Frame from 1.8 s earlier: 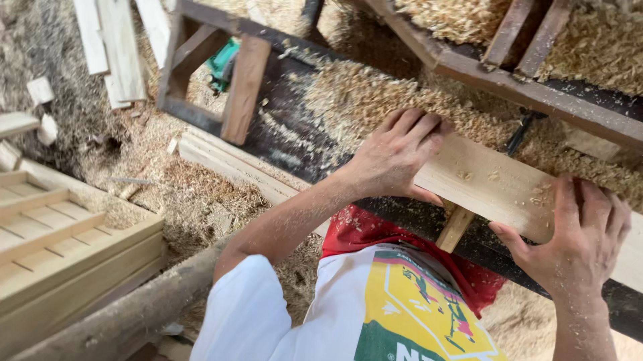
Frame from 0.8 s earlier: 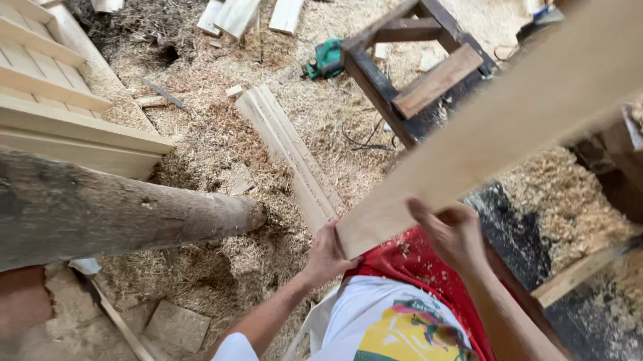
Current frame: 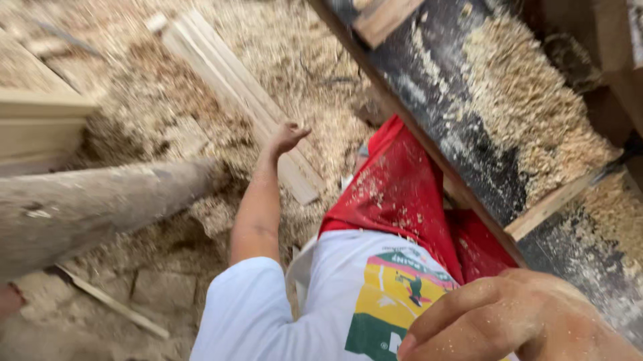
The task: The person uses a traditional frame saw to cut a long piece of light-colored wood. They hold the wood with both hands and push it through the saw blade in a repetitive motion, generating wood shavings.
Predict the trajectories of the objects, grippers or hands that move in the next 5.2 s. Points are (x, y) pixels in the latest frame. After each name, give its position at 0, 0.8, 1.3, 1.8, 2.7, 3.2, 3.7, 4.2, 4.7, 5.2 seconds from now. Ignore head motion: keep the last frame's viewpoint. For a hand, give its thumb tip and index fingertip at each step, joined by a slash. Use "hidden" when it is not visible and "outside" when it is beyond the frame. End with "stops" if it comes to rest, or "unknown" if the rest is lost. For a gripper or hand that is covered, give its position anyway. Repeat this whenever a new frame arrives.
light wooden plank with dark grain streak: (239, 108) (294, 101) (264, 74) (226, 80) (352, 204) (606, 320) (550, 234) (625, 297) outside (582, 192)
left hand: (315, 123)/(297, 118) (338, 153)/(315, 158) (327, 141)/(335, 133) (280, 136)/(311, 105) (282, 135)/(298, 120) (443, 165)/(435, 153) (430, 193)/(422, 209) (433, 218)/(427, 214) (507, 283)/(550, 223) (508, 261)/(543, 207)
right hand: outside (494, 229)/(477, 210) (383, 211)/(372, 196) (310, 231)/(307, 185) (427, 266)/(426, 247) (587, 312)/(602, 301) (592, 305)/(609, 302) (568, 315)/(596, 313) (609, 324)/(602, 303) (627, 322)/(615, 295)

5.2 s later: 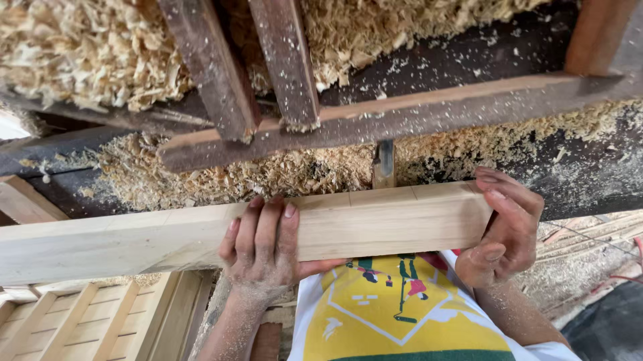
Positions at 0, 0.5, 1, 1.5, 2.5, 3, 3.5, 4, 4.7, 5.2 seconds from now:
light wooden plank with dark grain streak: (211, 239) (214, 218) (202, 218) (192, 221) (178, 225) (183, 243) (199, 229) (200, 223) (193, 234) (205, 228)
left hand: (344, 259)/(286, 205) (332, 247)/(272, 188) (328, 243)/(269, 184) (327, 242)/(265, 179) (327, 233)/(260, 167) (328, 261)/(271, 202) (327, 253)/(268, 194) (326, 250)/(265, 190) (332, 247)/(262, 182) (333, 254)/(276, 193)
right hand: (500, 250)/(495, 187) (470, 231)/(470, 171) (462, 217)/(466, 166) (460, 210)/(463, 165) (467, 187)/(469, 143) (460, 237)/(461, 200) (462, 225)/(464, 186) (469, 214)/(468, 174) (476, 215)/(471, 172) (483, 227)/(479, 186)

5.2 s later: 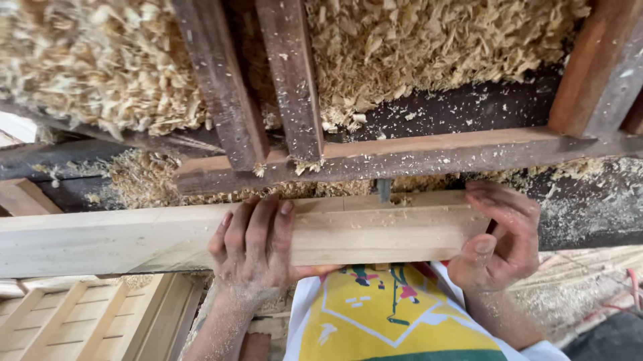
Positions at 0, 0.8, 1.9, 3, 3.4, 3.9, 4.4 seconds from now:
light wooden plank with dark grain streak: (211, 238) (208, 234) (216, 242) (214, 253) (219, 248) (224, 239) (221, 249)
left hand: (336, 263)/(280, 203) (334, 261)/(280, 195) (338, 266)/(288, 206) (347, 270)/(282, 208) (345, 271)/(294, 213) (342, 266)/(295, 208) (344, 269)/(291, 208)
right hand: (485, 240)/(481, 198) (494, 217)/(494, 182) (492, 241)/(485, 205) (498, 241)/(493, 201) (495, 250)/(492, 211) (513, 226)/(511, 204) (531, 213)/(526, 191)

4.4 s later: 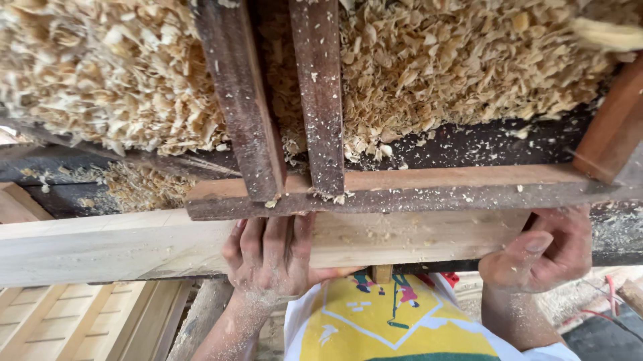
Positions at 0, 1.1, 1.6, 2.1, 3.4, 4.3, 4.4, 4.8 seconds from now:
light wooden plank with dark grain streak: (226, 244) (232, 236) (228, 239) (243, 235) (238, 230) (231, 236) (234, 237) (230, 222)
left hand: (352, 267)/(300, 204) (352, 265)/(311, 203) (356, 264)/(308, 204) (363, 268)/(325, 205) (358, 259)/(316, 200) (362, 256)/(316, 195) (359, 257)/(317, 195) (359, 249)/(306, 195)
right hand: (550, 221)/(543, 196) (531, 230)/(522, 204) (543, 225)/(535, 207) (528, 251)/(525, 218) (543, 224)/(541, 207) (526, 236)/(517, 210) (525, 236)/(517, 209) (528, 221)/(521, 204)

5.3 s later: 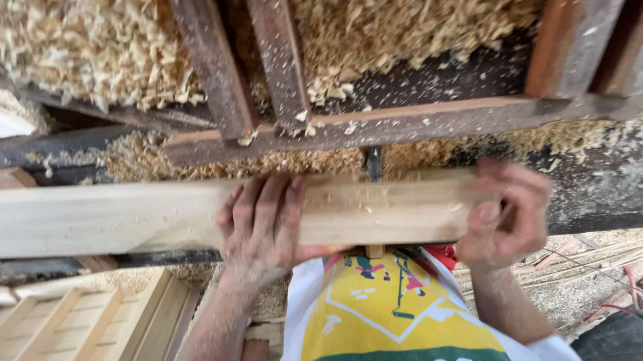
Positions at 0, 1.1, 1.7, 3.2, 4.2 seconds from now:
light wooden plank with dark grain streak: (219, 216) (210, 215) (210, 213) (199, 219) (200, 216)
left hand: (349, 238)/(295, 173) (343, 231)/(283, 165) (338, 232)/(279, 180) (332, 233)/(268, 172) (331, 240)/(272, 176)
right hand: (494, 187)/(490, 168) (483, 190)/(482, 167) (479, 204)/(478, 175) (474, 199)/(476, 171) (461, 203)/(467, 174)

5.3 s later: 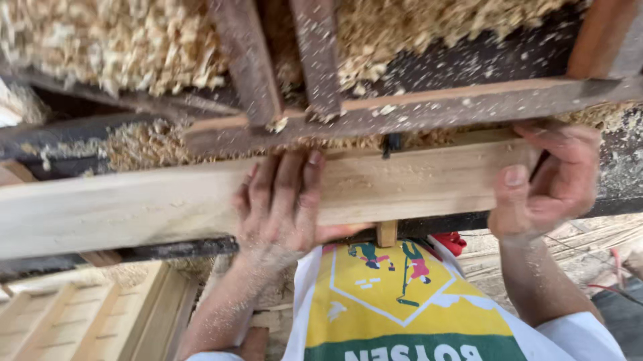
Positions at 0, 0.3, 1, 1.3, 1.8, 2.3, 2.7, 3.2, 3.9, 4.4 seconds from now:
light wooden plank with dark grain streak: (236, 199) (206, 207) (284, 217) (286, 207) (289, 201) (288, 197) (285, 195) (291, 214) (295, 210) (298, 205)
left hand: (367, 218)/(310, 156) (337, 236)/(276, 163) (321, 248)/(258, 185) (318, 237)/(262, 173) (320, 229)/(257, 167) (317, 225)/(256, 160) (321, 221)/(254, 154) (329, 246)/(270, 182) (328, 237)/(261, 174) (328, 227)/(260, 168)
right hand: (506, 165)/(528, 134) (470, 187)/(488, 161) (423, 250)/(483, 180) (425, 237)/(492, 171) (432, 232)/(497, 166) (428, 226)/(498, 159) (436, 211)/(503, 140) (426, 253)/(493, 190) (440, 234)/(506, 171) (455, 227)/(512, 163)

